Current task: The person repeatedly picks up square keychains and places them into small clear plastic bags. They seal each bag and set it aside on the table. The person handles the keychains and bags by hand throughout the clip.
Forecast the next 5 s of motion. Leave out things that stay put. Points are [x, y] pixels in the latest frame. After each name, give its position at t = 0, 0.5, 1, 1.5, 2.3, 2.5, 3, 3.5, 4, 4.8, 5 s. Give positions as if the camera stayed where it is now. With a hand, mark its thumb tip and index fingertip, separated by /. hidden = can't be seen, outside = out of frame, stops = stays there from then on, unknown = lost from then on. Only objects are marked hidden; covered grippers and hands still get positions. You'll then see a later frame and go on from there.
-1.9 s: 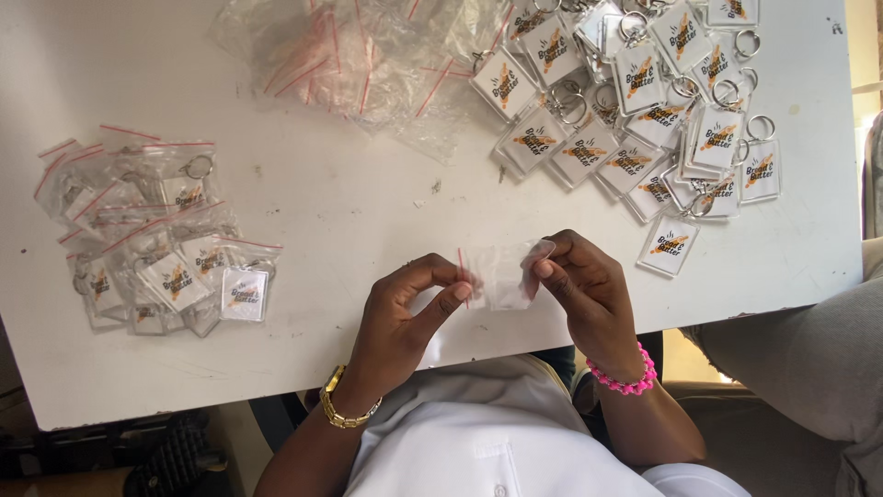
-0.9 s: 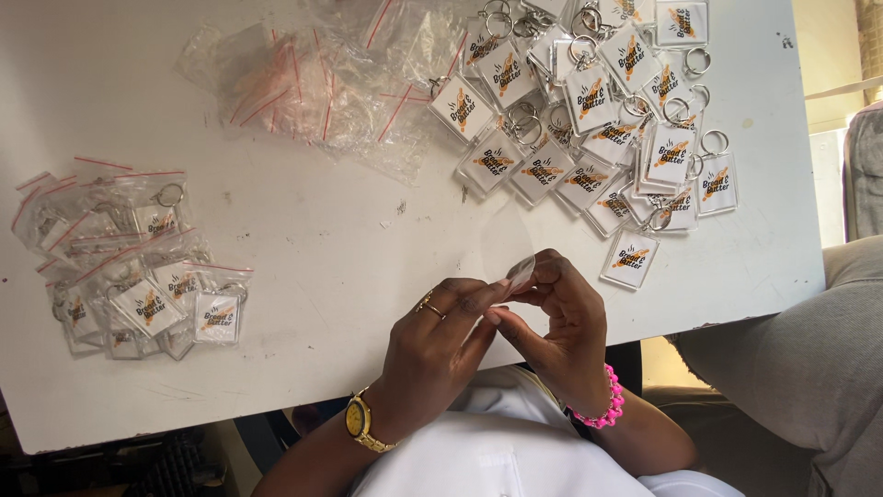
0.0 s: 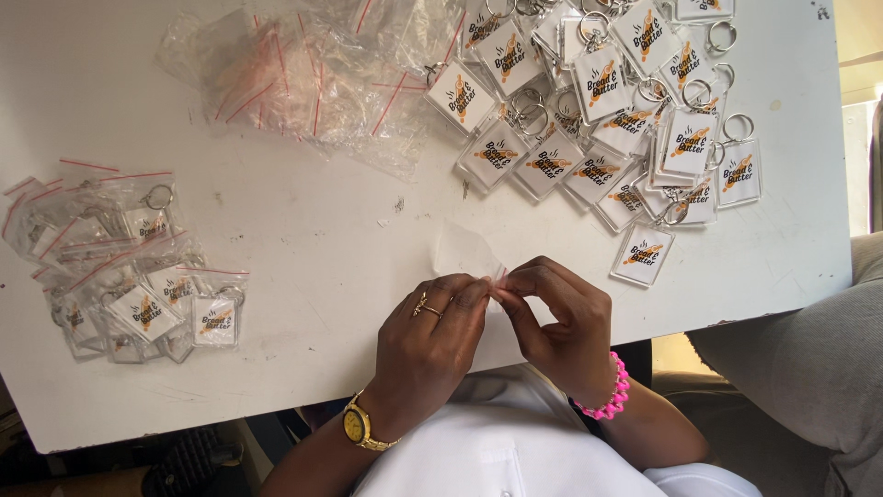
small clear zip bag: [468, 255] [494, 267] [470, 253] [464, 263] [479, 264] [462, 256] [446, 244] [435, 239] [435, 256] [426, 265] [427, 261]
square acrylic logo keychain: [642, 255] [642, 255] [642, 255] [642, 255] [642, 255] [642, 255] [646, 252] [622, 346] [505, 336] [486, 319] [491, 307]
left hand: [481, 293]/[486, 280] [478, 316]/[488, 281] [461, 301]/[465, 298] [472, 301]/[472, 293] [457, 299]/[467, 287] [444, 291]/[445, 285] [416, 271]/[424, 263] [418, 271]/[419, 274] [441, 279]/[443, 277] [449, 292]/[444, 300] [454, 294]/[448, 289]
right hand: [497, 286]/[505, 293] [477, 302]/[489, 311] [484, 293]/[478, 289] [493, 300]/[481, 301] [484, 300]/[480, 309] [480, 307]/[477, 308] [619, 253]/[688, 238] [618, 325]/[643, 316] [513, 348]/[514, 334] [497, 317]/[506, 323] [499, 307]/[511, 312]

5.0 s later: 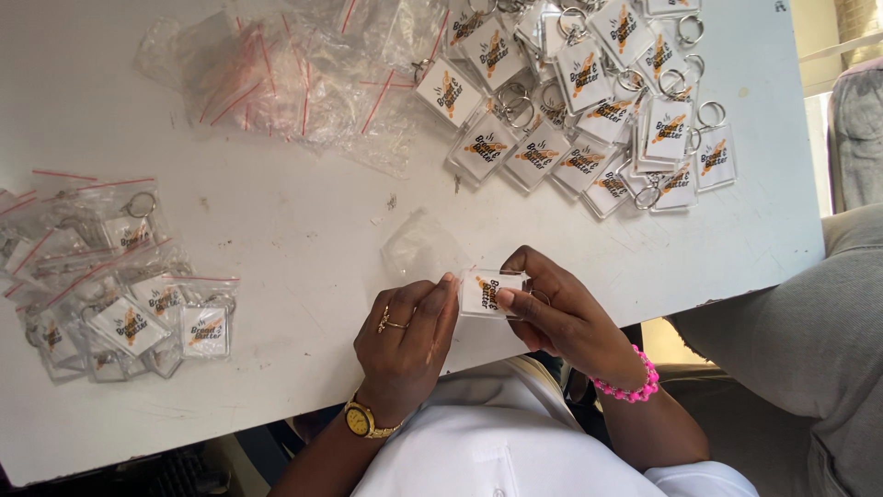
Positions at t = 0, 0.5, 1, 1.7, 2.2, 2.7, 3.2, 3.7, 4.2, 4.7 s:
small clear zip bag: [426, 251] [418, 250] [411, 253] [440, 286] [453, 306] [479, 307] [483, 312] [461, 320] [446, 321] [397, 303]
square acrylic logo keychain: [491, 294] [477, 286] [474, 280] [448, 290] [447, 308] [474, 309] [478, 314] [456, 322] [439, 326] [378, 322]
left hand: [454, 283]/[449, 278] [455, 281]/[451, 267] [463, 299]/[448, 270] [439, 300]/[445, 290] [452, 317]/[458, 314] [467, 312]/[456, 309] [449, 317]/[450, 316] [432, 327]/[440, 334] [390, 324]/[388, 327] [355, 326]/[358, 329]
right hand: [500, 293]/[510, 298] [485, 311]/[474, 276] [477, 306]/[479, 273] [485, 340]/[501, 298] [491, 326]/[489, 297] [490, 307]/[503, 312] [509, 316]/[515, 319] [475, 318]/[488, 334] [480, 298]/[480, 308] [421, 303]/[427, 260]

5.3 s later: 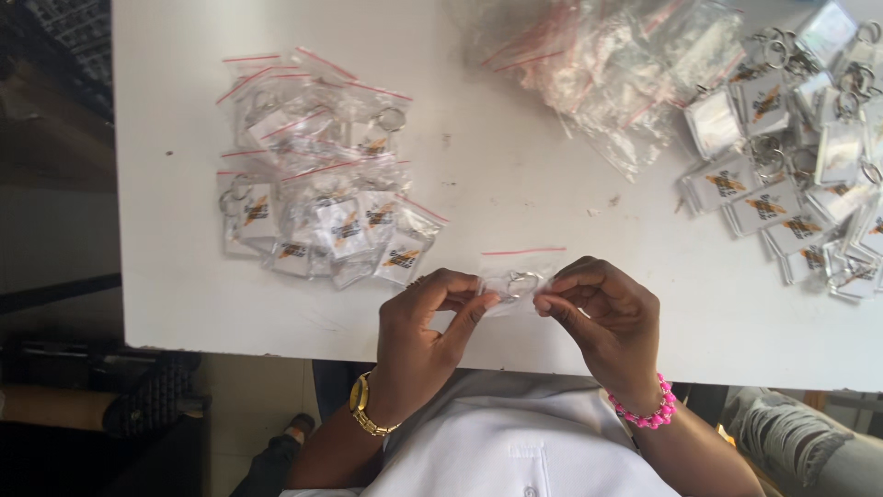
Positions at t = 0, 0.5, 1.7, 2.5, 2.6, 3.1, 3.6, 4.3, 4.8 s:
small clear zip bag: [513, 279] [324, 221] [307, 224] stops
square acrylic logo keychain: [499, 290] [320, 229] [307, 232] stops
small clear zip bag: hidden hidden hidden [654, 133] [625, 183] [664, 243] [695, 241] [689, 236] [700, 239]
left hand: [490, 299]/[478, 290] [289, 241]/[280, 220] [502, 270]/[504, 251] [612, 268]/[622, 242] [638, 267]/[649, 241] [676, 294]/[695, 270] [675, 287]/[694, 270] [679, 277]/[692, 262] [677, 285]/[689, 273]
right hand: [541, 300]/[552, 293] [464, 292]/[470, 286] [588, 174]/[603, 154] [698, 171]/[699, 173] [676, 219]/[670, 213] [670, 283]/[678, 290] [688, 287]/[689, 288] [704, 283]/[690, 286] [705, 289]/[710, 315]

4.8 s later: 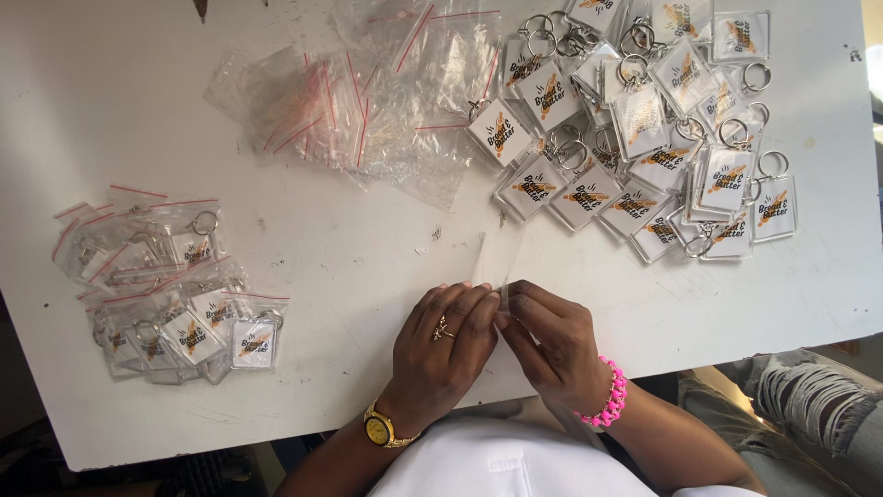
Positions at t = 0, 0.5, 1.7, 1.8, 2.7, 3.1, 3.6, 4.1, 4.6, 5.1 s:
small clear zip bag: [497, 260] [476, 260] [475, 270] [476, 270] [482, 265] [478, 266] [468, 264] [457, 263] [449, 258] [446, 253]
square acrylic logo keychain: [533, 186] [533, 186] [533, 186] [533, 186] [533, 186] [533, 186] [533, 186] [528, 192] [528, 315] [500, 297]
left hand: [489, 311]/[494, 297] [491, 318]/[491, 303] [495, 318]/[494, 304] [497, 322]/[493, 307] [489, 308]/[487, 303] [477, 304]/[476, 305] [464, 306]/[462, 302] [448, 294]/[448, 297] [456, 288]/[454, 290] [463, 287]/[460, 282]
right hand: [505, 312]/[521, 335] [498, 317]/[495, 323] [508, 311]/[506, 317] [506, 312]/[504, 313] [503, 303]/[510, 309] [492, 317]/[494, 310] [498, 312]/[506, 298] [568, 186]/[512, 170] [545, 352]/[529, 295] [505, 325]/[508, 286]

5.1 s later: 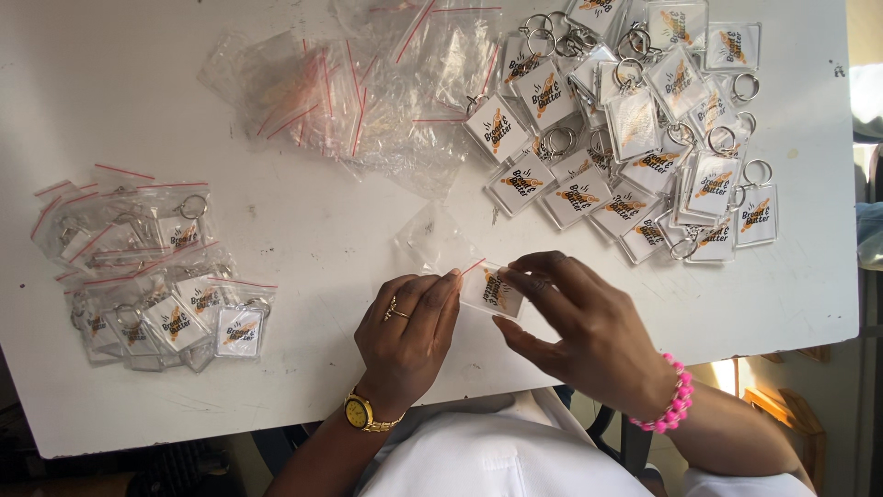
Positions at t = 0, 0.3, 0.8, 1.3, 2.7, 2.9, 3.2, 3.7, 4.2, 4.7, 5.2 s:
small clear zip bag: [440, 243] [434, 246] [441, 275] [492, 313] [473, 313] [492, 305] stops
square acrylic logo keychain: [493, 289] [481, 284] [444, 275] [489, 309] [474, 317] [492, 307] [496, 304] [490, 303] stops
left hand: [456, 277]/[453, 272] [459, 279]/[459, 272] [436, 294]/[437, 291] [446, 340]/[454, 278] [450, 292]/[462, 295] [470, 305]/[484, 297] [483, 312]/[490, 301] [468, 303]/[485, 299] [483, 304]/[479, 293] [472, 315]/[484, 320] [473, 303]/[474, 304]
right hand: [497, 316]/[501, 277] [481, 311]/[486, 267] [497, 317]/[508, 309] [523, 291]/[520, 292] [499, 297]/[497, 290] [508, 308]/[508, 301] [511, 308]/[510, 303] [499, 307]/[496, 296] [495, 311]/[498, 302] [503, 301]/[506, 316] [508, 283]/[519, 282]

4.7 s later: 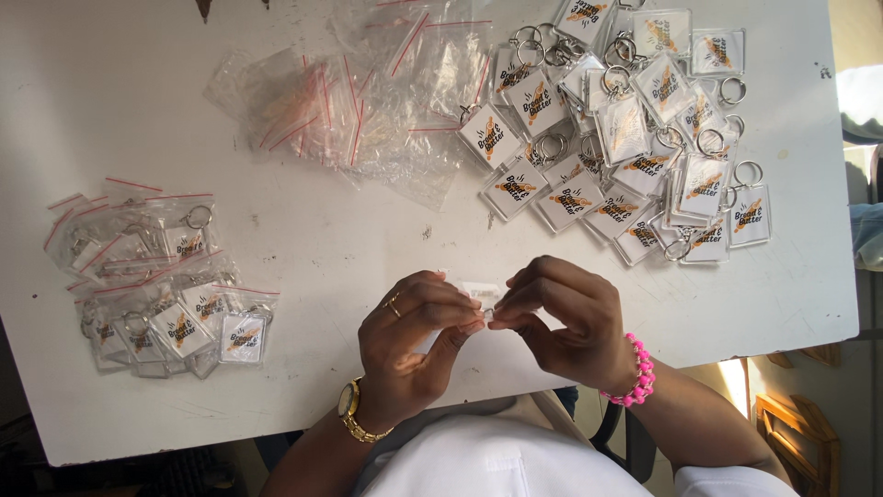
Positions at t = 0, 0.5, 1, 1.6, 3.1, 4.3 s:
small clear zip bag: [480, 301] [485, 303] [478, 312] [436, 346] [52, 349] hidden
square acrylic logo keychain: [479, 295] [480, 303] [475, 309] [432, 347] [58, 356] hidden
left hand: [467, 316]/[479, 321] [468, 305]/[469, 305] [461, 312]/[454, 319] [441, 328]/[436, 329] [74, 311]/[43, 310] [266, 176]/[266, 148]
right hand: [499, 303]/[501, 317] [503, 285]/[512, 284] [515, 292]/[511, 311] [506, 291]/[508, 293] [346, 342]/[342, 334] [351, 364]/[355, 346]

